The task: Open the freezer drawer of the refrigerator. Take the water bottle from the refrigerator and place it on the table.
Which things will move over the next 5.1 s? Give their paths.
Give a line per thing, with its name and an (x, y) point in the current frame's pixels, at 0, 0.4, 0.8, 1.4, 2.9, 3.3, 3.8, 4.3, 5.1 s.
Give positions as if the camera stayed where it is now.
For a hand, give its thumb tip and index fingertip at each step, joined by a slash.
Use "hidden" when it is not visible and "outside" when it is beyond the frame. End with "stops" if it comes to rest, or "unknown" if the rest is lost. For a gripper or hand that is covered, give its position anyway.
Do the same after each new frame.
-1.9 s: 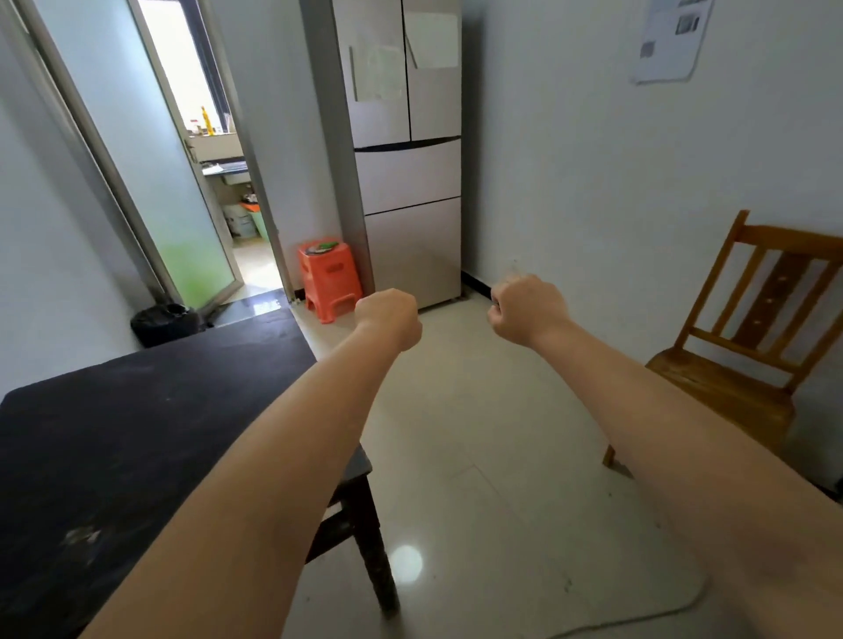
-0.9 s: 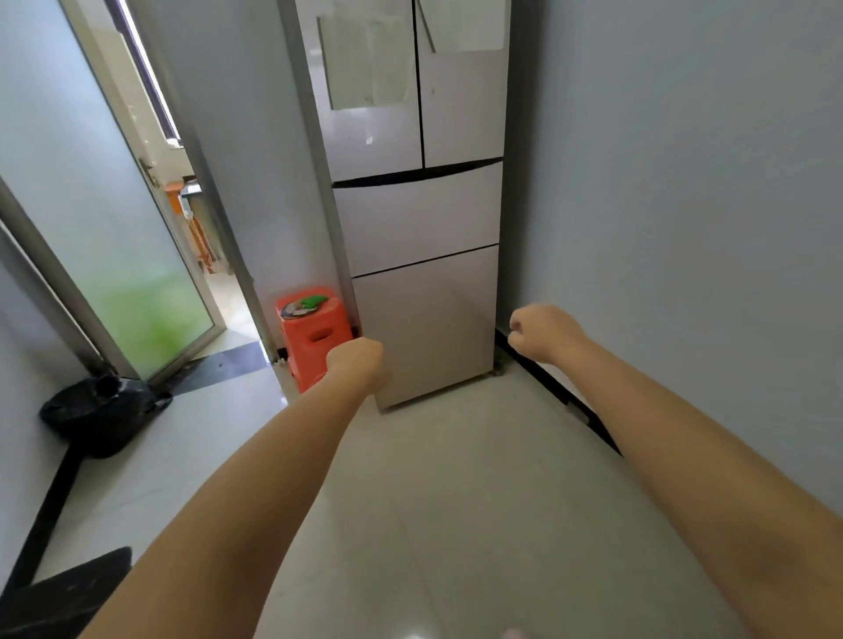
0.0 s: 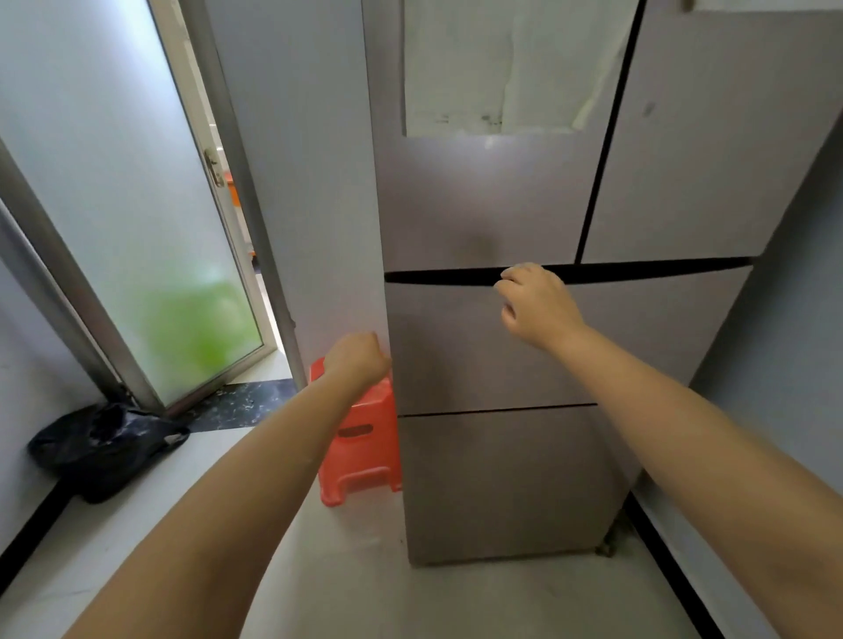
freezer compartment door: (553, 345) (526, 337) (536, 343) (627, 432) (727, 374) stops
clear plastic freezer drawer: hidden hidden hidden (515, 328) (515, 328) (515, 328) (524, 330) (544, 341) (584, 382)
left hand: (380, 352)/(370, 347) (399, 311)/(387, 295) (410, 320)/(391, 303) (503, 417)/(498, 398) (624, 372)/(603, 363) (477, 325)/(471, 326) (458, 310)/(458, 304) (468, 334)/(480, 328) (508, 429)/(511, 414)
right hand: (516, 312)/(509, 302) (472, 241)/(447, 229) (477, 265)/(464, 259) (689, 410)/(658, 427) (820, 420)/(807, 398) (564, 308)/(559, 304) (545, 301)/(533, 297) (559, 320)/(547, 324) (612, 411)/(614, 409)

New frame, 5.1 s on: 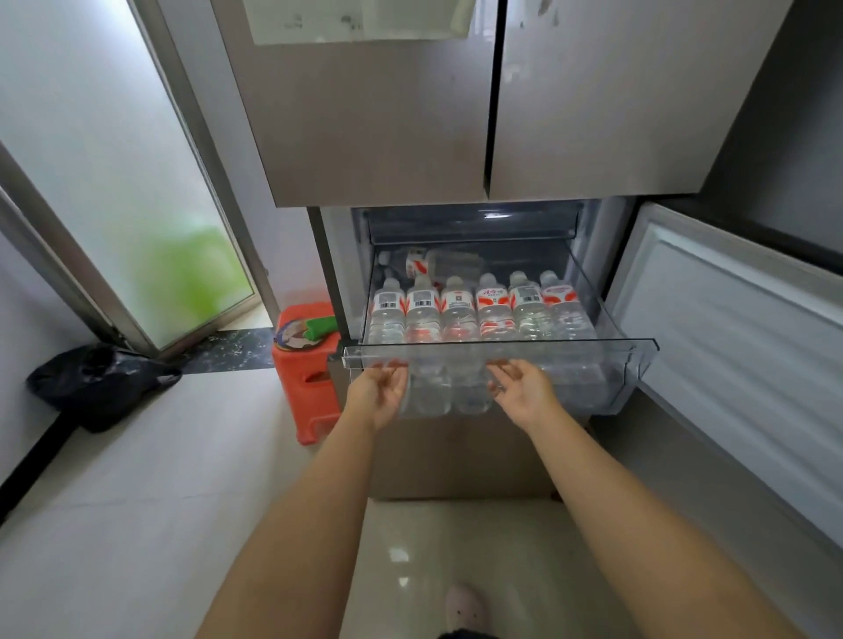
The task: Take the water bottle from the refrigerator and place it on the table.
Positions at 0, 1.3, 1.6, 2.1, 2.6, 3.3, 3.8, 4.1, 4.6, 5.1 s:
water bottle with red label: (387, 327) (385, 335) (393, 341) (376, 294) (253, 282) outside hidden hidden hidden hidden
water bottle with red label: (424, 327) (429, 304) (436, 285) (430, 279) (314, 248) outside hidden hidden hidden hidden
left hand: (390, 381)/(387, 365) (387, 284)/(383, 290) (411, 291)/(391, 270) (384, 251)/(374, 252) (234, 220)/(206, 226) outside unknown
right hand: (505, 366)/(499, 364) (423, 255)/(425, 257) (437, 248)/(443, 244) (419, 248)/(423, 247) (263, 196)/(280, 199) outside unknown

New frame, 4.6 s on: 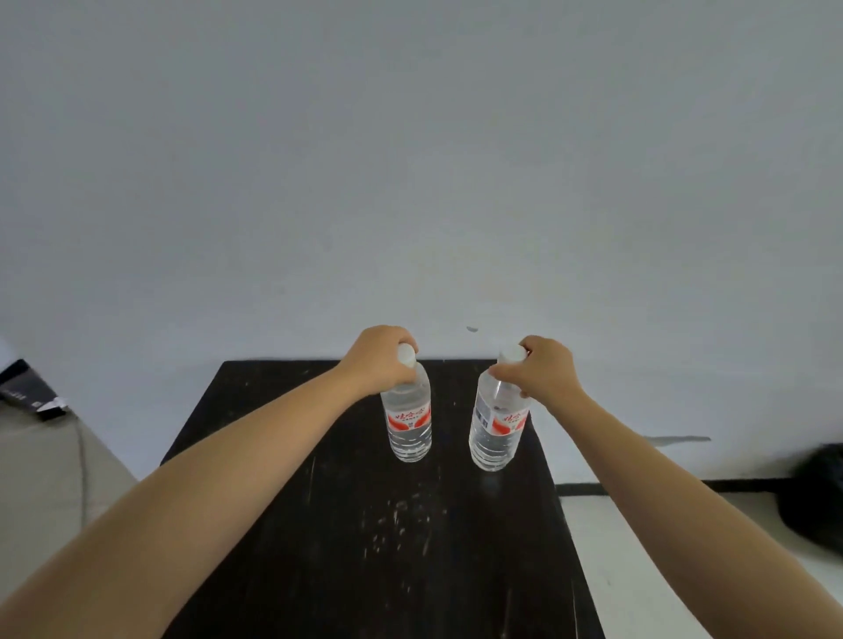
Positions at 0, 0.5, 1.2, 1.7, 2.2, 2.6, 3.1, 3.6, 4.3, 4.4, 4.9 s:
water bottle with red label: (407, 410) (442, 340) (463, 326) stops
water bottle with red label: (499, 415) (493, 340) (492, 328) (496, 315) stops
left hand: (416, 370)/(414, 350) (448, 308)/(451, 296) (459, 299)/(459, 282) (546, 320)/(542, 320) unknown
right hand: (491, 369)/(510, 366) (486, 301)/(500, 301) (492, 295)/(500, 292) (612, 318)/(605, 327) unknown

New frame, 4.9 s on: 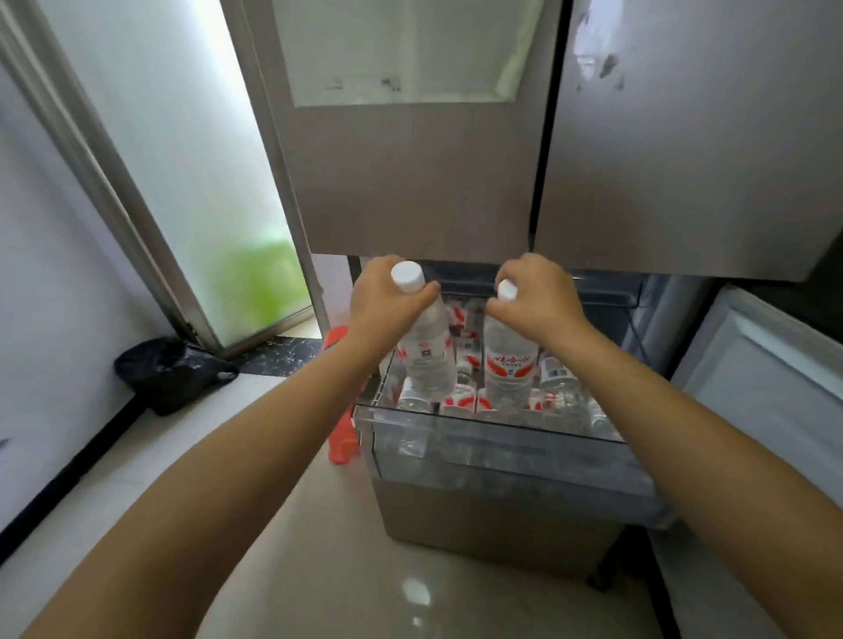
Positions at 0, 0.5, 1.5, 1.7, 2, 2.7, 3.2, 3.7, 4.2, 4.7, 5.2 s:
water bottle with red label: (425, 339) outside hidden hidden hidden hidden outside outside outside stops
water bottle with red label: (510, 353) (185, 533) hidden hidden hidden outside outside outside outside stops
left hand: (435, 278)/(410, 270) outside unknown
right hand: (485, 297)/(492, 290) (35, 483)/(51, 439) unknown

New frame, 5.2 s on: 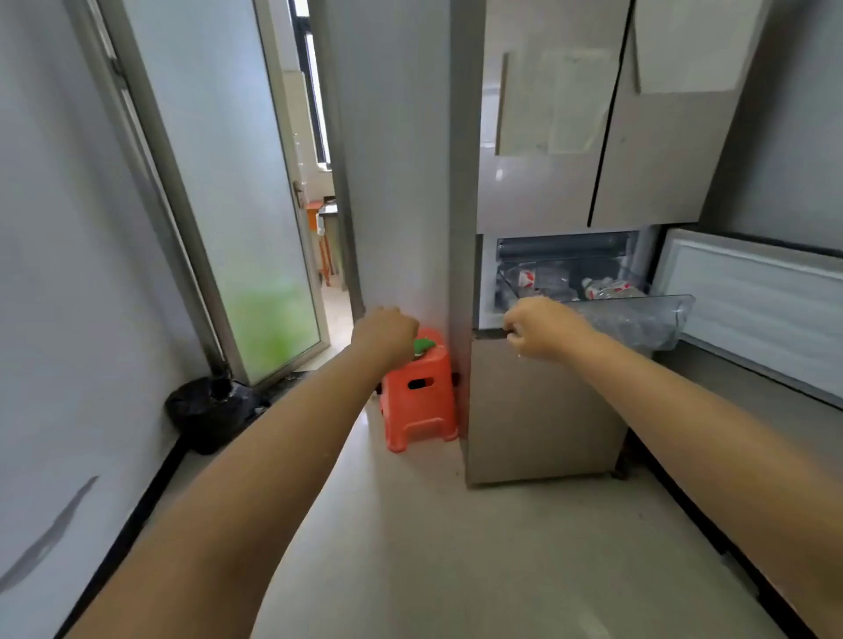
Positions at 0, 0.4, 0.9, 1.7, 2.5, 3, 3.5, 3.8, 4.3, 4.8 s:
water bottle with red label: (602, 290) (602, 290) (602, 290) (612, 305) (603, 287) (588, 240) (548, 345) (527, 522) outside hidden
water bottle with red label: (624, 290) (624, 290) (624, 290) (637, 308) (635, 283) (619, 229) (568, 299) (517, 417) outside outside
left hand: (401, 337)/(408, 330) (551, 284)/(549, 281) (584, 266)/(582, 267) (604, 273)/(601, 279) (591, 257)/(586, 262) (588, 208)/(575, 206) (532, 292)/(511, 294) (488, 435)/(453, 443) outside unknown
right hand: (510, 334)/(511, 342) (670, 280)/(663, 283) (644, 257)/(646, 262) (617, 273)/(617, 279) (612, 256)/(610, 252) (607, 203)/(600, 192) (547, 266)/(522, 253) (483, 381)/(447, 371) outside unknown

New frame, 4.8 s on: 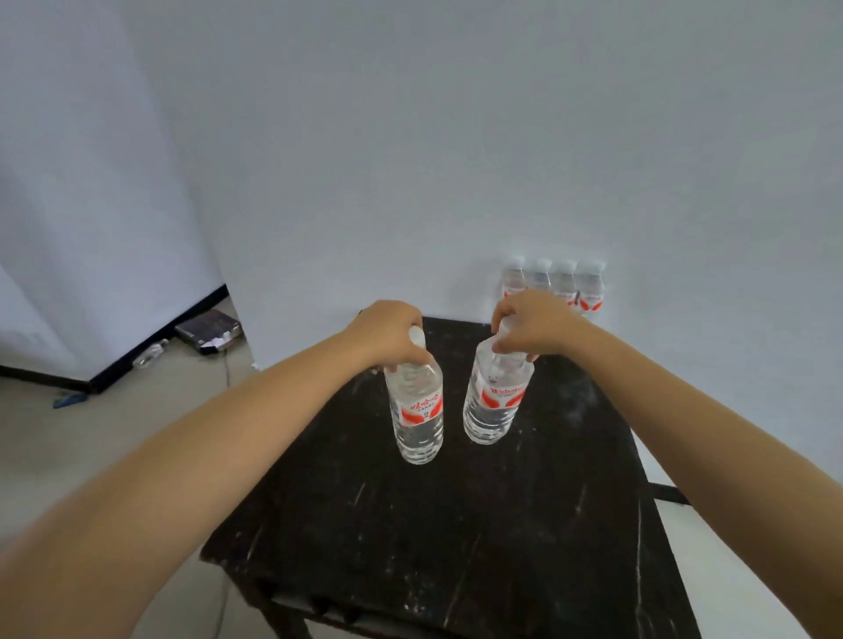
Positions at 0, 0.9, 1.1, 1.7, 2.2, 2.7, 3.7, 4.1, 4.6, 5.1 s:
water bottle with red label: (416, 402) (441, 277) (454, 279) (465, 284) (463, 264) hidden hidden hidden hidden hidden
water bottle with red label: (497, 387) (467, 272) (476, 274) (484, 280) (482, 264) hidden hidden hidden hidden hidden
left hand: (433, 355)/(419, 340) (449, 258)/(450, 253) (459, 263)/(465, 258) (473, 265)/(472, 257) (466, 230)/(469, 228) (543, 240)/(560, 241) unknown
right hand: (488, 340)/(489, 329) (471, 256)/(473, 252) (478, 258)/(480, 254) (484, 262)/(487, 254) (514, 222)/(519, 224) (645, 249)/(661, 248) unknown

